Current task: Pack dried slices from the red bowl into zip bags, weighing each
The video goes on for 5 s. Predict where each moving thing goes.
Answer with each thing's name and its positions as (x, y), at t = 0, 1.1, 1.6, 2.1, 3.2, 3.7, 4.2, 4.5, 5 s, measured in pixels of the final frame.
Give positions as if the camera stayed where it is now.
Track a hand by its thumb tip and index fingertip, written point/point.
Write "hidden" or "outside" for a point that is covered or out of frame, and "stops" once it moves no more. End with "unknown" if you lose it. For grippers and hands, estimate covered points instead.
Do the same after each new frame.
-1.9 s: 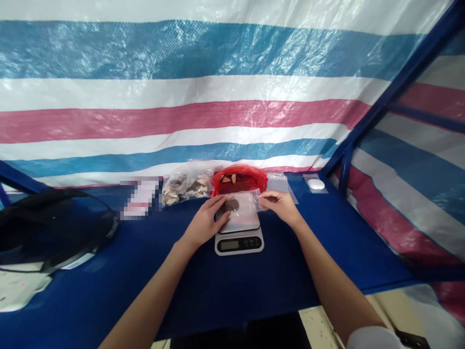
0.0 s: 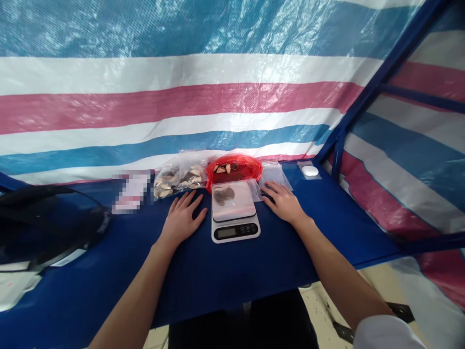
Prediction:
clear zip bag: (235, 196) (231, 189) (211, 178) (211, 175) (214, 178) (218, 180) (217, 181) (220, 179) (233, 193)
small tan dried slice: hidden hidden hidden hidden (235, 162) (220, 171) hidden hidden hidden
left hand: (204, 209)/(202, 196) (238, 193)/(235, 168) (218, 172)/(214, 165) (216, 172)/(213, 159) (220, 179)/(217, 162) (230, 183)/(226, 163) (228, 182)/(225, 164) (233, 183)/(229, 162) (227, 200)/(224, 180)
right hand: (264, 197)/(261, 189) (230, 180)/(228, 175) (239, 163)/(234, 161) (233, 169)/(227, 167) (231, 165)/(227, 167) (223, 172)/(226, 179) unknown

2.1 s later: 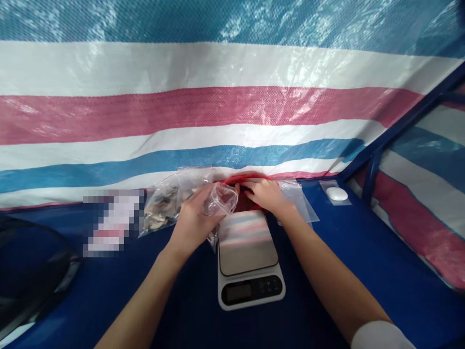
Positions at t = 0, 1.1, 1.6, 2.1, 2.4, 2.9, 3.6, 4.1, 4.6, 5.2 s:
clear zip bag: (221, 206) (224, 207) (229, 212) (229, 214) (233, 215) (251, 232) stops
small tan dried slice: hidden (251, 185) (235, 203) hidden hidden hidden hidden hidden hidden hidden
left hand: (229, 205)/(224, 184) (232, 211)/(228, 186) (248, 221)/(241, 190) (245, 219)/(240, 192) (252, 220)/(246, 190) (243, 243)/(238, 212) (212, 250)/(210, 225) (208, 252)/(206, 228) stops
right hand: (246, 190)/(238, 187) (247, 191)/(240, 192) (239, 206)/(244, 216) unknown

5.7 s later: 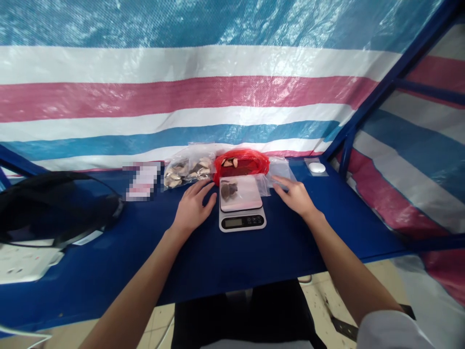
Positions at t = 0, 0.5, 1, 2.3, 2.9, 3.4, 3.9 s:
clear zip bag: (243, 189) (244, 192) (242, 189) (241, 189) (241, 190) (242, 194) (240, 200)
left hand: (215, 194)/(216, 184) (232, 195)/(236, 185) (234, 185)/(237, 181) (240, 162)/(238, 168) (239, 169)/(238, 172) (231, 174)/(229, 176) (228, 175)/(227, 179)
right hand: (274, 186)/(269, 178) (262, 184)/(262, 178) (259, 181)/(256, 175) (253, 166)/(251, 168) (255, 166)/(253, 170) (254, 170)/(254, 174) (251, 172)/(251, 177)

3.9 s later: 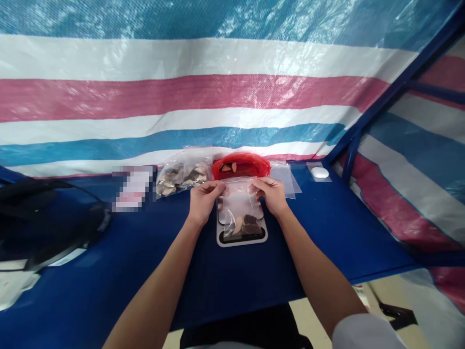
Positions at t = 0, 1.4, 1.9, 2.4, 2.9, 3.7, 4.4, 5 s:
left hand: (227, 184)/(226, 188) (230, 185)/(229, 186) (229, 185)/(229, 188) (233, 185)/(231, 188) (232, 187)/(231, 188) (229, 185)/(227, 186) (232, 187)/(230, 188) (235, 189)/(235, 190)
right hand: (253, 180)/(253, 185) (248, 183)/(248, 186) (247, 184)/(246, 186) (247, 185)/(246, 190) (248, 184)/(247, 191) (251, 181)/(250, 188) (246, 184)/(246, 190) (243, 187)/(243, 190)

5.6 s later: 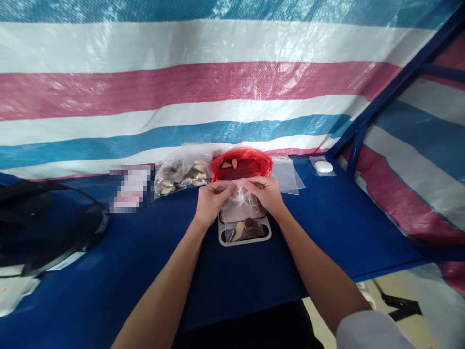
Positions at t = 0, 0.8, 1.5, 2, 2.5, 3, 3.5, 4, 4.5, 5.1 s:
left hand: (238, 186)/(236, 185) (246, 179)/(243, 181) (242, 181)/(239, 183) stops

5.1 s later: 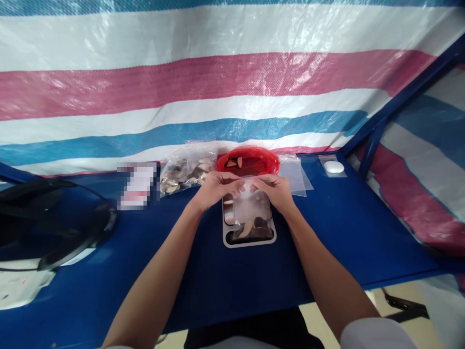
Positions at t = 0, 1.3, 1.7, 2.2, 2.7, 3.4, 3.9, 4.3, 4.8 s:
clear zip bag: (251, 209) (228, 194) (210, 164) (198, 165) (200, 163) (200, 160) (200, 167) stops
left hand: (247, 184)/(245, 188) (211, 170)/(214, 173) (196, 191)/(195, 172) (168, 175)/(174, 160) (169, 178)/(177, 169) (179, 170)/(182, 159) (190, 179)/(192, 165) (210, 204)/(210, 191) (214, 206)/(212, 189)
right hand: (253, 181)/(252, 185) (231, 190)/(228, 185) (208, 158)/(209, 158) (179, 149)/(178, 146) (190, 174)/(188, 166) (188, 176)/(187, 165) (223, 180)/(216, 169) (283, 192)/(278, 182) (281, 194)/(276, 183)

